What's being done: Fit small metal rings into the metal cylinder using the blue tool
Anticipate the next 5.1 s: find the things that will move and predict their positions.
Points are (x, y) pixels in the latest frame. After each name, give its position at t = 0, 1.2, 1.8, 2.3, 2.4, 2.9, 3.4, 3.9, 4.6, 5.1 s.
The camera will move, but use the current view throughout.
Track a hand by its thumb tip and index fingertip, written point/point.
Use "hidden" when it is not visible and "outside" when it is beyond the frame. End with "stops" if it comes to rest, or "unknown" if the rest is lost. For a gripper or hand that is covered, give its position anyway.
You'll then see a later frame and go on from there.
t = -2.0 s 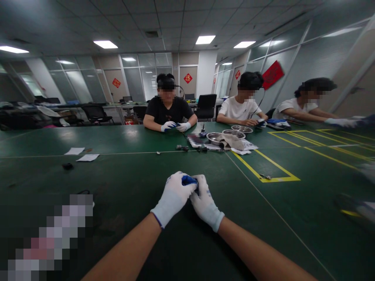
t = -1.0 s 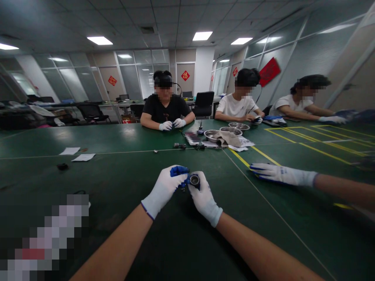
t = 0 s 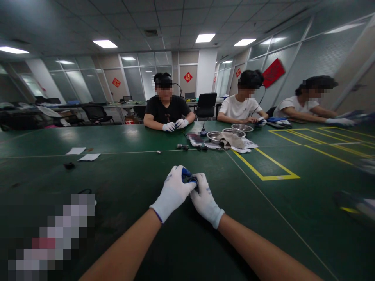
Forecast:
left hand: (193, 182)/(189, 176) (183, 187)/(187, 188) (183, 188)/(186, 189) (182, 187)/(184, 187) (181, 183)/(183, 181) (189, 179)/(192, 174) (193, 182)/(192, 180) (193, 184)/(190, 183) (194, 185)/(191, 182) (194, 185)/(194, 186)

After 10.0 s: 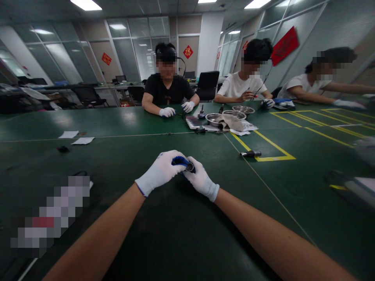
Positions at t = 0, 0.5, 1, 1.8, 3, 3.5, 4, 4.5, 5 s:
left hand: (186, 166)/(188, 163) (187, 167)/(190, 163) (188, 168)/(189, 169) (188, 170)/(189, 171) (179, 167)/(186, 167) (176, 170)/(179, 169) (181, 161)/(184, 156) (187, 162)/(186, 162) (189, 163)/(187, 164)
right hand: (182, 171)/(184, 169) (182, 170)/(182, 167) (182, 172)/(182, 169) (183, 174)/(186, 172) (191, 172)/(189, 168) (190, 171)/(189, 165) (182, 166)/(187, 165) (184, 167)/(186, 162) (184, 168)/(185, 163)

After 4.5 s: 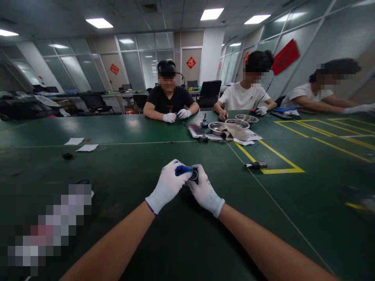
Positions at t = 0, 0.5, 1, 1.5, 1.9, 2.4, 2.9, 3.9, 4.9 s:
black and silver metal cylinder: (193, 176) (194, 176) (193, 176) (193, 174) (207, 164) (190, 139) (179, 139) (181, 141) (181, 141)
black and silver metal cylinder: (256, 165) (256, 165) (256, 165) (256, 165) (256, 165) (256, 165) (256, 165) hidden (187, 163)
left hand: (190, 173)/(189, 173) (192, 174)/(190, 175) (190, 176)/(189, 175) (190, 174)/(187, 169) (174, 154)/(162, 146) (183, 150)/(182, 146) (187, 173)/(188, 164) (188, 181)/(190, 173) (192, 179)/(190, 162)
right hand: (187, 178)/(189, 173) (187, 179)/(188, 173) (187, 180)/(187, 174) (188, 178)/(187, 172) (201, 164)/(204, 161) (188, 141)/(189, 137) (179, 142)/(178, 135) (246, 159)/(258, 158) (190, 160)/(185, 156)

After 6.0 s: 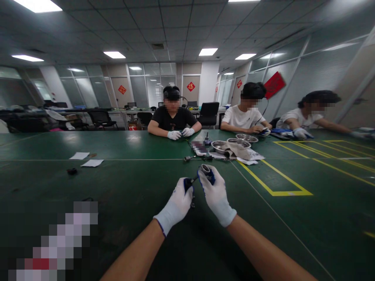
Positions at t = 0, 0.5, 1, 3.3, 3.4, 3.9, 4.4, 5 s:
black and silver metal cylinder: (204, 172) (208, 180) (212, 180) (173, 178) (173, 179) (173, 179) (174, 180) (176, 180)
small black cap: (187, 184) (177, 180) (170, 161) stops
small metal fitting: hidden (191, 196) (191, 196) (191, 196) (191, 196) (191, 195) (260, 193) (263, 189)
left hand: (192, 186)/(194, 182) (181, 180)/(181, 183) (172, 164)/(169, 160) (176, 178)/(176, 175) (176, 178)/(176, 175) (176, 179)/(177, 176) (178, 179)/(179, 177) (179, 178)/(180, 178)
right hand: (198, 171)/(199, 170) (202, 177)/(203, 178) (204, 177)/(205, 177) (212, 176)/(198, 169) (200, 179)/(193, 176) (193, 194)/(189, 193) (257, 183)/(264, 179) (196, 219)/(193, 203)

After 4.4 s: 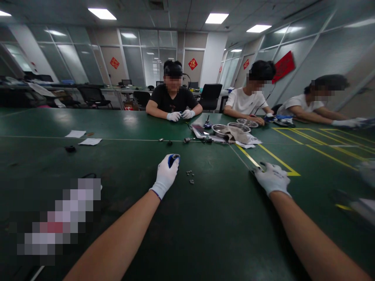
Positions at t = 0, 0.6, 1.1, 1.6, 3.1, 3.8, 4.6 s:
black and silver metal cylinder: (174, 158) (176, 158) (176, 158) (175, 158) (201, 167) (206, 172) (203, 176)
left hand: (178, 158)/(178, 156) (179, 157)/(179, 157) (179, 158)/(179, 158) (179, 158)/(180, 158) (202, 169)/(199, 160) (185, 172)/(187, 170) (204, 178)/(202, 176)
right hand: (251, 163)/(257, 160) (193, 192)/(191, 179) (195, 186)/(195, 171) (208, 174)/(213, 167) (198, 174)/(201, 160) (202, 175)/(201, 171) (197, 178)/(198, 178)

